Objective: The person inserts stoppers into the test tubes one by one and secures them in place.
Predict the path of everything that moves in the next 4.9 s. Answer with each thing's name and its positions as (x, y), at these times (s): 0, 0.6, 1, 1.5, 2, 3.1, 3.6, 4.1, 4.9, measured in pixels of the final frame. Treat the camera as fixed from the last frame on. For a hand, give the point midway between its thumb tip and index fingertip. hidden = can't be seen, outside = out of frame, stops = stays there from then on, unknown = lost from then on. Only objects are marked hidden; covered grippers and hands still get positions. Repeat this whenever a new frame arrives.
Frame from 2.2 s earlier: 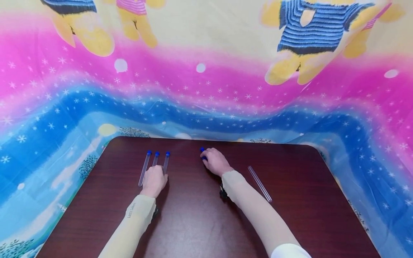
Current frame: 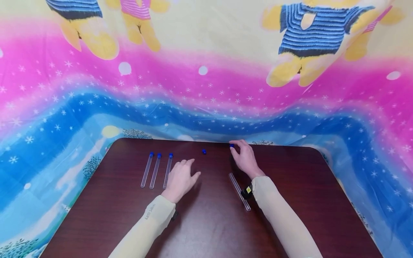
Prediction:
clear test tube: (239, 191) (239, 191) (239, 191) (239, 191) (240, 192) (231, 184) (221, 171) (211, 163) (204, 161)
blue stopper: (232, 145) (239, 145) (245, 144) (246, 144) (247, 145) (249, 145) (251, 146) (250, 146) (247, 147)
left hand: (198, 166) (215, 172) (228, 180) (237, 185) (238, 186) (235, 181) (227, 170) (216, 161) (206, 160)
right hand: (231, 145) (239, 144) (245, 144) (247, 144) (248, 144) (250, 145) (252, 145) (252, 145) (248, 147)

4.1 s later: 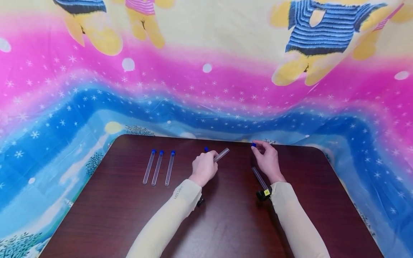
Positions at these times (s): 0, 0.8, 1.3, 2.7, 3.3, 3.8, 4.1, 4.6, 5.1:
blue stopper: (254, 145) (250, 146) (248, 147) (235, 149) (231, 150) (232, 149) stops
left hand: (219, 159) (209, 158) (209, 160) (213, 163) (214, 163) (216, 164) (218, 164) stops
right hand: (255, 144) (252, 146) (248, 147) (239, 148) (234, 149) (233, 149) stops

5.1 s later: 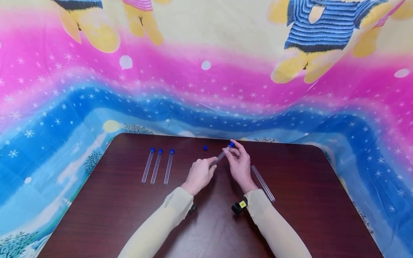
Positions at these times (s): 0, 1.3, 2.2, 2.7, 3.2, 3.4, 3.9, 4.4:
clear test tube: (217, 160) (216, 159) (214, 158) (209, 156) (204, 157) (202, 157) (194, 158) (187, 161)
blue stopper: (232, 145) (229, 143) (226, 143) (218, 140) (210, 140) (207, 140) (198, 141) (190, 143)
left hand: (220, 163) (218, 163) (217, 162) (211, 160) (206, 160) (204, 160) (197, 161) (190, 161)
right hand: (230, 145) (229, 143) (229, 144) (234, 143) (242, 145) (245, 146) (252, 149) (257, 153)

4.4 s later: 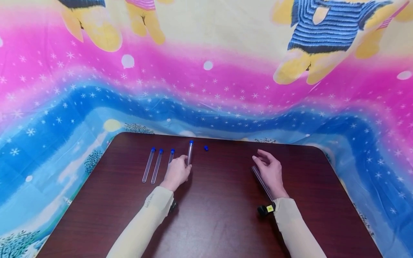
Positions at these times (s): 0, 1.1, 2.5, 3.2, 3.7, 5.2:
clear test tube: (188, 161) (181, 169) (181, 178) hidden hidden hidden
blue stopper: (191, 143) (184, 152) hidden hidden hidden hidden
left hand: (191, 161) (184, 167) (196, 147) (208, 143) (209, 148) (203, 149)
right hand: (258, 153) (263, 162) (265, 168) (266, 168) (265, 170) (261, 177)

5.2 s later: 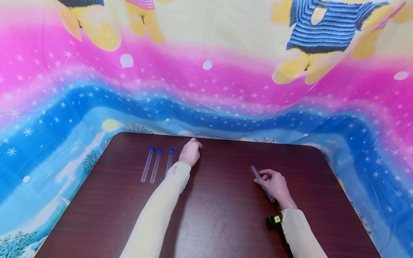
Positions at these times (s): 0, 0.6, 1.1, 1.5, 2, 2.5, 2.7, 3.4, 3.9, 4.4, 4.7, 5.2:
clear test tube: (263, 183) (263, 184) (263, 183) (262, 179) (259, 175) (254, 170) (252, 168) (243, 167) (234, 168) (229, 169) stops
blue stopper: hidden (199, 145) (201, 144) (203, 143) (205, 143) (209, 143) (210, 142) (213, 142) (214, 141) (219, 143) (221, 144) (223, 147)
left hand: (202, 149) (203, 146) (207, 144) (209, 143) (211, 143) (214, 142) (215, 141) (218, 140) (219, 141) (224, 142) (226, 144) (227, 145)
right hand: (260, 177) (261, 179) (262, 180) (262, 175) (260, 170) (255, 167) (253, 166) (243, 164) (234, 165) (229, 166) stops

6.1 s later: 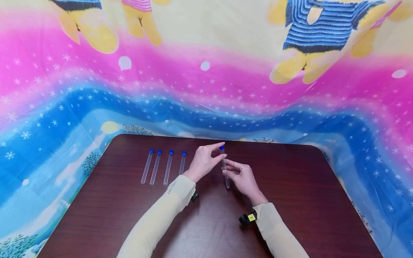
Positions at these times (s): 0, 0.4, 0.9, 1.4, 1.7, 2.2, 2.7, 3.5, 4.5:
clear test tube: (225, 169) (226, 168) (225, 168) (225, 169) (224, 166) (218, 165) (220, 167) (220, 167) (213, 170)
blue stopper: (222, 148) (222, 147) (224, 146) (221, 148) (222, 144) (216, 143) (218, 144) (219, 145) (211, 148)
left hand: (228, 149) (229, 148) (230, 148) (228, 149) (229, 146) (222, 144) (223, 144) (213, 138) (201, 139)
right hand: (225, 165) (225, 163) (225, 161) (224, 161) (223, 158) (217, 157) (219, 160) (219, 160) (212, 163)

